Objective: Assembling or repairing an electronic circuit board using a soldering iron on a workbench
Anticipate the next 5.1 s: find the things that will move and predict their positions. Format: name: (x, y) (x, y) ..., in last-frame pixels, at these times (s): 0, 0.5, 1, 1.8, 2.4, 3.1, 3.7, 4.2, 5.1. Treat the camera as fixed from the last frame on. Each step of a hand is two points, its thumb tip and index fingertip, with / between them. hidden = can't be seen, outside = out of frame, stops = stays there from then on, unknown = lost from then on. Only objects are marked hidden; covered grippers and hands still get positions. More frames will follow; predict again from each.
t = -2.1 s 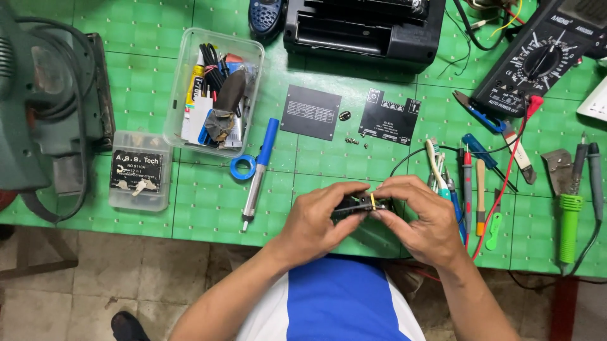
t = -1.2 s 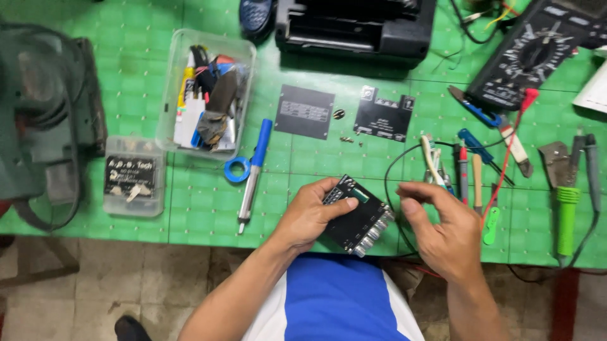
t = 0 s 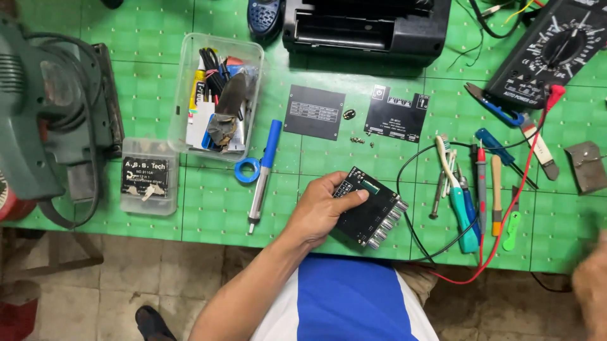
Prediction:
green-handled soldering iron: hidden (514, 238) (460, 231) (449, 225) stops

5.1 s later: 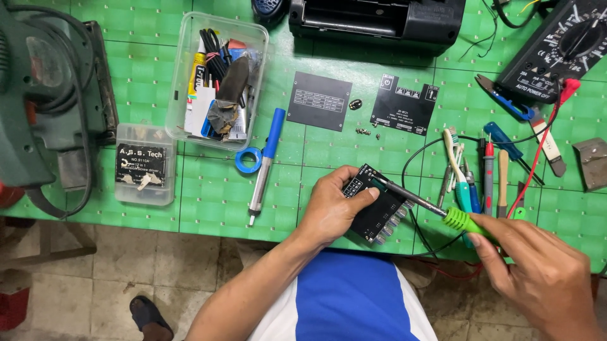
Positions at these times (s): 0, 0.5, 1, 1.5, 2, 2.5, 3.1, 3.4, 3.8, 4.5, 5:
right hand: (471, 239)/(473, 218) (480, 233)/(477, 215) (485, 236)/(484, 218) (485, 236)/(480, 218) (481, 229)/(477, 212) (481, 230)/(477, 212) (480, 229)/(476, 213) (482, 231)/(478, 214) (477, 236)/(478, 218) (472, 238)/(475, 216) (474, 232)/(477, 212)

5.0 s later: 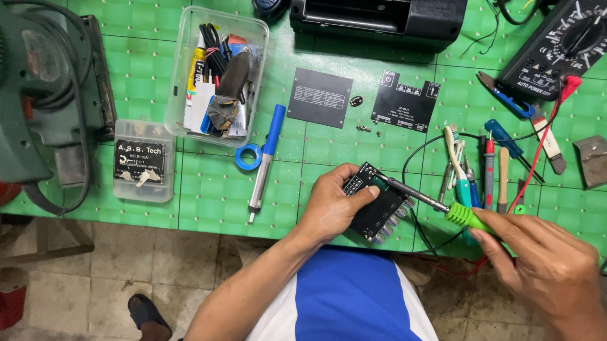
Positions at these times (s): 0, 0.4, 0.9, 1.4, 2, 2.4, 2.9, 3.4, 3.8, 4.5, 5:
black amplifier circuit board: (376, 203) (376, 203) (377, 203) (377, 203) (376, 202) (376, 202) (376, 202) (375, 199) (378, 199) (398, 216) (409, 224)
green-handled soldering iron: (459, 214) (459, 215) (460, 214) (460, 215) (458, 215) (459, 215) (459, 215) (484, 213) (493, 216) (499, 189) (450, 184)
left hand: (376, 187)/(371, 180) (378, 188)/(371, 180) (377, 188)/(372, 180) (378, 188)/(370, 179) (378, 188)/(370, 179) (376, 188)/(371, 181) (378, 188)/(369, 180) (375, 184)/(369, 179) (378, 184)/(371, 178) (398, 209)/(394, 193) (415, 223)/(414, 199)
right hand: (474, 230)/(478, 210) (475, 234)/(476, 212) (474, 231)/(477, 211) (477, 231)/(478, 212) (474, 228)/(477, 212) (477, 227)/(477, 211) (475, 229)/(476, 212) (500, 227)/(504, 212) (509, 228)/(515, 218) (469, 203)/(452, 212) (426, 200)/(443, 225)

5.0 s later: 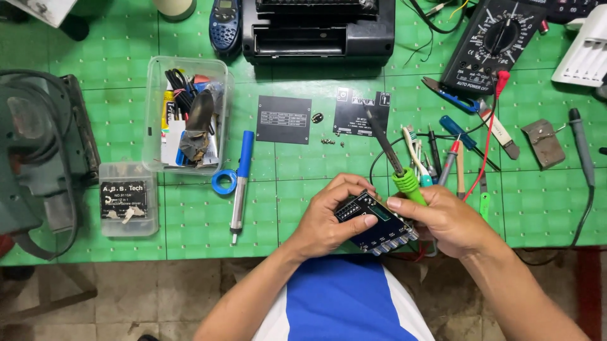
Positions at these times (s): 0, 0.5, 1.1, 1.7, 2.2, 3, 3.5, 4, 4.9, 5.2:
black amplifier circuit board: (374, 223) (374, 222) (373, 223) (352, 217) (316, 213) (306, 212) (319, 211) (321, 210) stops
green-handled soldering iron: (406, 181) (403, 176) (403, 175) (414, 167) (396, 167) (384, 167) (411, 211) (412, 224) (393, 209) (391, 208)
small green and yellow capacitor: hidden hidden hidden (388, 194) (373, 184) (359, 183) stops
left hand: (376, 220)/(373, 199) (378, 219)/(375, 196) (376, 220)/(373, 197) (346, 206)/(341, 184) (308, 207)/(302, 192) (295, 209)/(283, 182) (316, 208)/(290, 187) (318, 210)/(290, 187) (327, 258)/(295, 174) (320, 248)/(297, 183)
right hand: (388, 198)/(406, 220) (386, 201)/(394, 214) (386, 198)/(394, 211) (397, 188)/(399, 199) (381, 186)/(388, 195) (372, 182)/(377, 181) (418, 231)/(427, 210) (422, 231)/(427, 219) (403, 221)/(407, 205) (402, 214)/(407, 204)

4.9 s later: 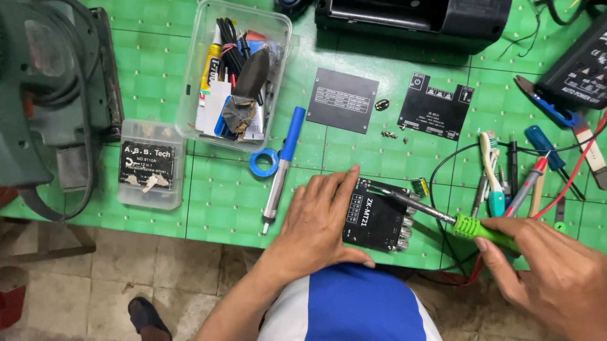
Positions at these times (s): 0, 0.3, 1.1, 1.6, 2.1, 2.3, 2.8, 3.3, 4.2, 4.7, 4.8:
green-handled soldering iron: (468, 227) (465, 225) (459, 226) stops
left hand: (375, 268)/(356, 168) (365, 254)/(355, 178) (365, 254)/(354, 181) stops
right hand: (480, 244)/(487, 225) (479, 236)/(486, 224) (474, 239)/(478, 224) (474, 239)/(479, 229) (472, 237)/(477, 224) (471, 237)/(478, 226) (471, 240)/(475, 223) (469, 238)/(476, 224) (471, 245)/(474, 225) stops

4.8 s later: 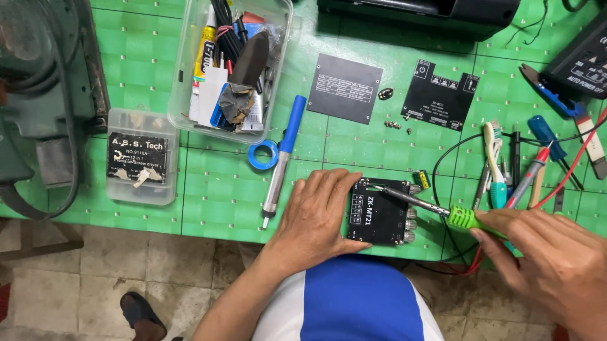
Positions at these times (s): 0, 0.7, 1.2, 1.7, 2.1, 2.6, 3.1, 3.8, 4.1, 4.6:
green-handled soldering iron: (462, 218) (464, 218) (465, 213) (438, 196) (425, 189) (434, 186) (443, 183) (437, 189) stops
right hand: (473, 235)/(479, 217) (477, 238)/(486, 220) (483, 234)/(485, 211) (500, 192)/(470, 178) (479, 160)/(490, 191) (499, 175)/(469, 168) (502, 162)/(480, 163) (486, 181)/(465, 170) (481, 178)/(465, 168) (482, 176)/(465, 171)

